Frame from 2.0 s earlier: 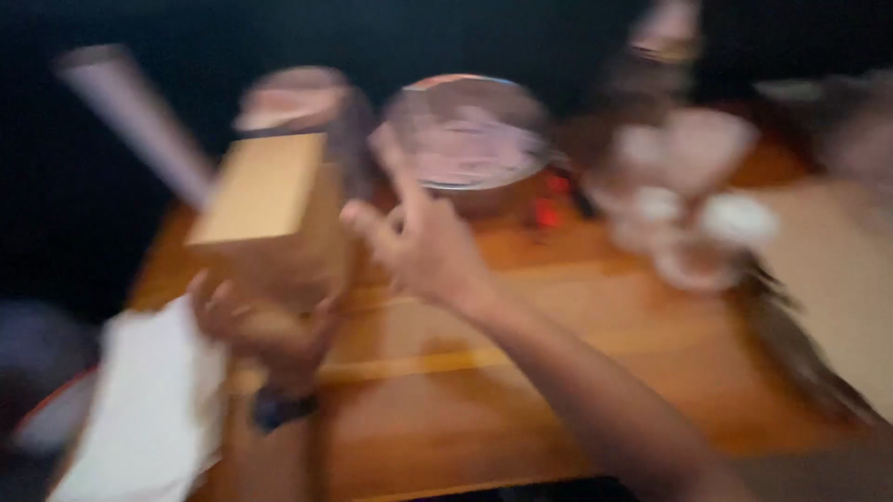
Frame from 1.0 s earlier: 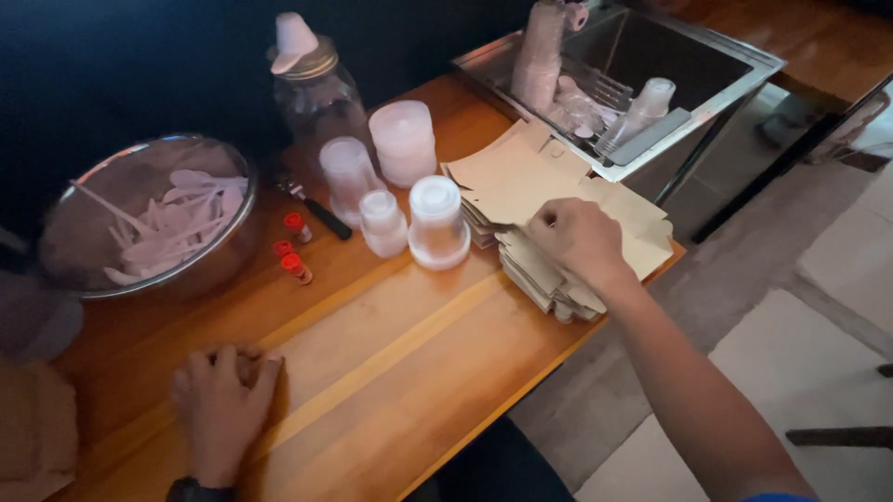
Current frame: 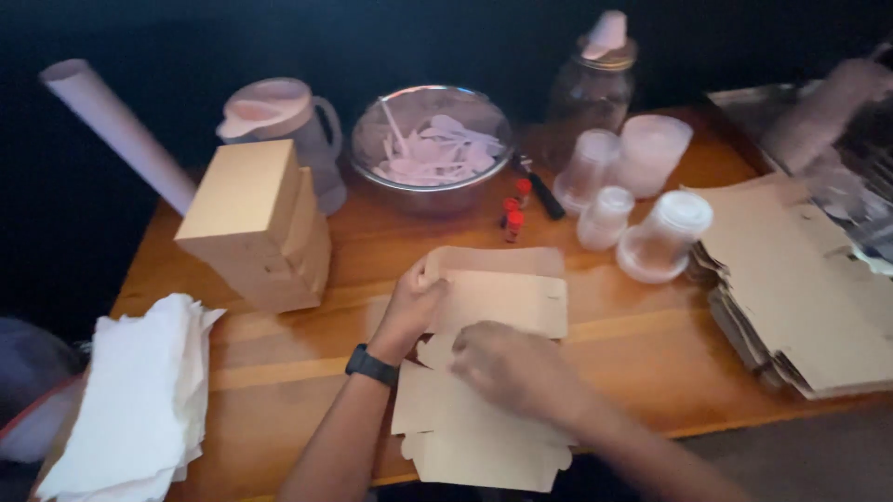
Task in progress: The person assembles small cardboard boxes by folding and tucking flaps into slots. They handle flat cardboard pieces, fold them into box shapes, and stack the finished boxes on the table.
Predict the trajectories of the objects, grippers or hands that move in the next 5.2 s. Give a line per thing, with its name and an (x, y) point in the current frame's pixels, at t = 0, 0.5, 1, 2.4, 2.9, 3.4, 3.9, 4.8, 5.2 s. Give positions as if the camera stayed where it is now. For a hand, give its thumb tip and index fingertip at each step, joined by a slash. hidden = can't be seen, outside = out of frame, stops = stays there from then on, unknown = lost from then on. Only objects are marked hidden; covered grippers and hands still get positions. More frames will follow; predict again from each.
flat brown cardboard box blank: (486, 370) (484, 352) (476, 342) (457, 302) (476, 215) (478, 214) (482, 222) stops
left hand: (450, 277)/(446, 263) (431, 283)/(430, 275) (435, 278)/(422, 283) (427, 220)/(420, 227) (457, 162)/(451, 147) (466, 141)/(466, 140) (462, 146)/(469, 150) (478, 148)/(474, 154) (482, 144)/(468, 143)
right hand: (456, 353)/(464, 343) (468, 256)/(464, 231) (452, 277)/(441, 255) (468, 197)/(476, 180) (481, 175)/(486, 170) (478, 161)/(483, 172) (477, 169)/(476, 166) stops

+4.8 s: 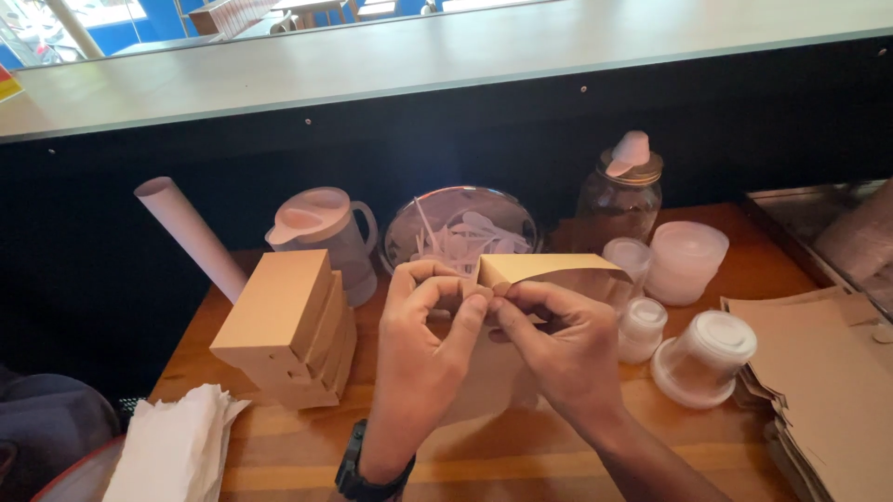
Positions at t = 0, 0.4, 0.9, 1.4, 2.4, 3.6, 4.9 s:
flat brown cardboard box blank: (500, 342) (499, 344) (499, 334) (495, 312) (501, 321) (500, 307) (498, 296)
left hand: (485, 293)/(483, 293) (489, 291)/(478, 284) (485, 292)/(477, 287) (488, 291)/(473, 282) stops

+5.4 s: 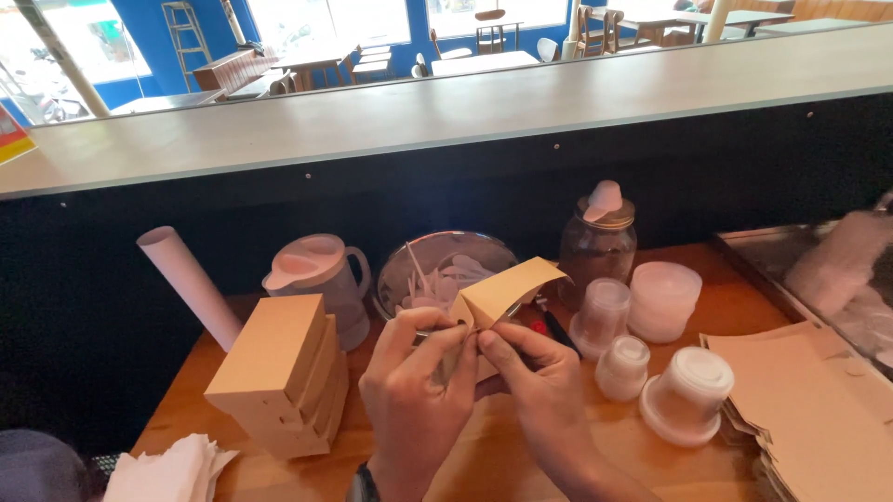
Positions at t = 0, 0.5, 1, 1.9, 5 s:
flat brown cardboard box blank: (481, 335) (485, 343) (492, 351) (483, 403) (436, 397)
left hand: (482, 334)/(466, 323) (478, 335)/(466, 325) (478, 339)/(470, 338) (516, 399)/(501, 352) unknown
right hand: (483, 339)/(472, 339) (481, 338)/(476, 338) (490, 337)/(488, 338) (521, 394)/(512, 322) (520, 343)/(514, 340)

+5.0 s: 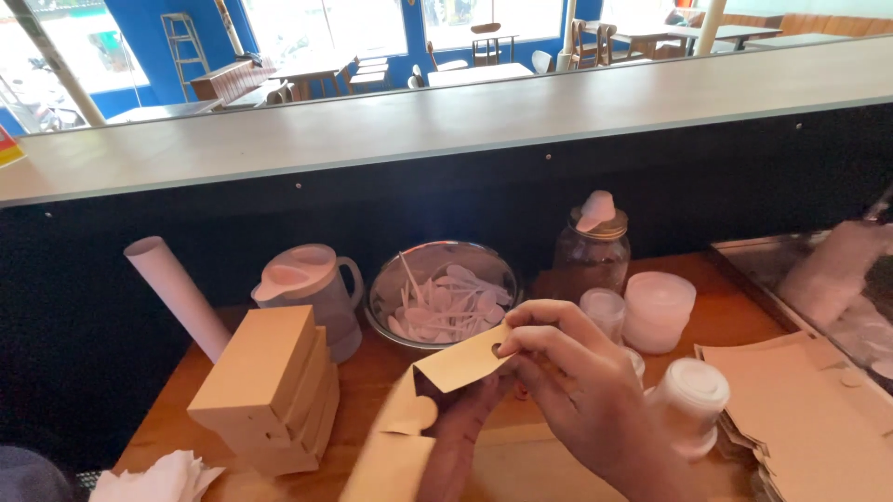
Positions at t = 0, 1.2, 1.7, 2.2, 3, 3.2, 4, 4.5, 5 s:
flat brown cardboard box blank: (426, 411) (418, 396) (395, 403) (387, 408) (399, 392) (398, 394) (409, 373) (433, 386) (435, 396)
right hand: (513, 354)/(506, 351) (506, 361)/(495, 352) (488, 393)/(490, 344) (490, 390)/(477, 386) (483, 406)/(476, 383) (478, 418)/(478, 400) (492, 431)/(492, 380) (495, 478)/(496, 401) (531, 442)/(500, 383)

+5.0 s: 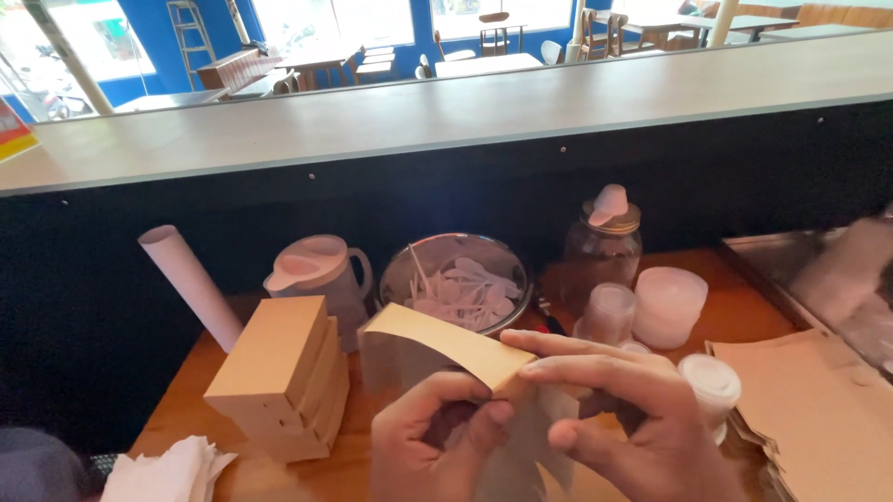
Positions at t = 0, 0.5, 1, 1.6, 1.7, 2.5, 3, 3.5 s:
flat brown cardboard box blank: (453, 383) (467, 387) (497, 402) (508, 384) (506, 375) (483, 366) (491, 371) (468, 374)
left hand: (512, 405)/(500, 396) (522, 404)/(514, 394) (484, 372)/(485, 369) (506, 378)/(484, 365) (501, 371)/(478, 363) (506, 364)/(494, 352) (492, 353)/(487, 343) (491, 356)/(493, 355)
right hand: (553, 430)/(520, 372) (536, 393)/(533, 381) (561, 409)/(519, 381) (547, 376)/(548, 373) (542, 375)/(545, 370) (520, 368)/(522, 337) (519, 356)/(524, 332) (511, 357)/(516, 337)

